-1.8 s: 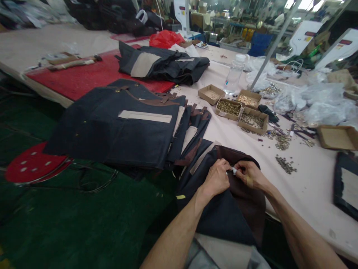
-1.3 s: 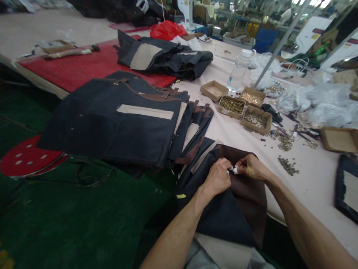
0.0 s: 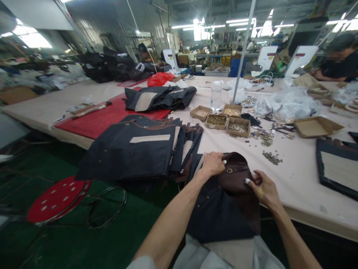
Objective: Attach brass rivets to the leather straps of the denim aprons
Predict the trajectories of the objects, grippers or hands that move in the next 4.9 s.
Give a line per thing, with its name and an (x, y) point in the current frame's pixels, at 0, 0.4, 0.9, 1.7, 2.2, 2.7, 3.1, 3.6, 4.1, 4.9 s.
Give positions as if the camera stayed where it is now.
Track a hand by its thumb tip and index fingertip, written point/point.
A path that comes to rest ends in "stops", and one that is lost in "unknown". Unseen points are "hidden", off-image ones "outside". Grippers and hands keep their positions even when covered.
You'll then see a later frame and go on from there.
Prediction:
dark denim apron with brown lining and beige patch: (225, 200) (228, 184) (229, 152) (231, 156) (236, 152) (230, 152) (225, 163) (222, 166) stops
left hand: (223, 161)/(222, 160) (224, 130)/(221, 137) (223, 153)/(217, 132) (228, 142)/(230, 141) (232, 148)/(232, 153) (266, 177)/(261, 180) (239, 169)/(234, 166) (231, 165)/(237, 162) (235, 164)/(239, 163) (239, 168)/(239, 167)
right hand: (250, 182)/(253, 172) (258, 178)/(257, 179) (249, 130)/(244, 121) (251, 146)/(247, 141) (256, 152)/(258, 152) (245, 176)/(244, 165) (244, 179)/(243, 158) (246, 174)/(244, 165) (249, 171)/(244, 168) (249, 172)/(246, 170)

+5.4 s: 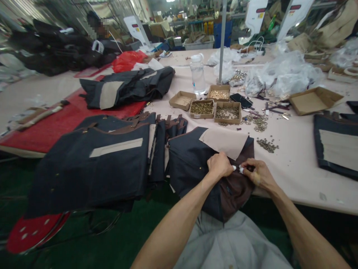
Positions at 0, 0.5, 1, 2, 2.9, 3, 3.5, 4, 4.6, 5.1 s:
left hand: (231, 168)/(227, 164) (230, 167)/(226, 162) (230, 165)/(227, 161) (229, 169)/(229, 164) (228, 169)/(228, 164) (226, 168)/(227, 163) (226, 166)/(227, 163) (223, 164)/(226, 160) (226, 166)/(228, 161) (226, 167)/(228, 161)
right hand: (245, 171)/(241, 169) (244, 169)/(242, 169) (272, 157)/(271, 154) (247, 169)/(247, 168) (239, 171)/(237, 172) (239, 169)/(238, 170) (236, 168)/(238, 165) (269, 129)/(271, 130) (268, 128)/(268, 128) (270, 127)/(271, 129)

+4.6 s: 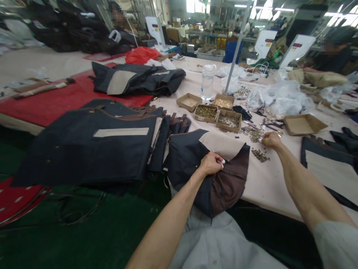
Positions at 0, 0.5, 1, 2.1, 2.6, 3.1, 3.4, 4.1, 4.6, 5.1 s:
left hand: (221, 167)/(224, 163) (222, 168)/(224, 163) (225, 166)/(223, 170) (221, 166)/(222, 167) (221, 168)/(222, 169) (224, 171)/(223, 172) (226, 174)/(225, 171) (225, 176)/(227, 175) (225, 173)/(226, 172) (225, 173)/(225, 172)
right hand: (263, 140)/(263, 140) (266, 139)/(266, 141) (233, 171)/(230, 168) (226, 174)/(223, 168) (228, 171)/(226, 166) (229, 171)/(227, 169) (230, 174)/(229, 171) (232, 174)/(231, 169) (237, 178)/(236, 174) (236, 181)/(232, 178)

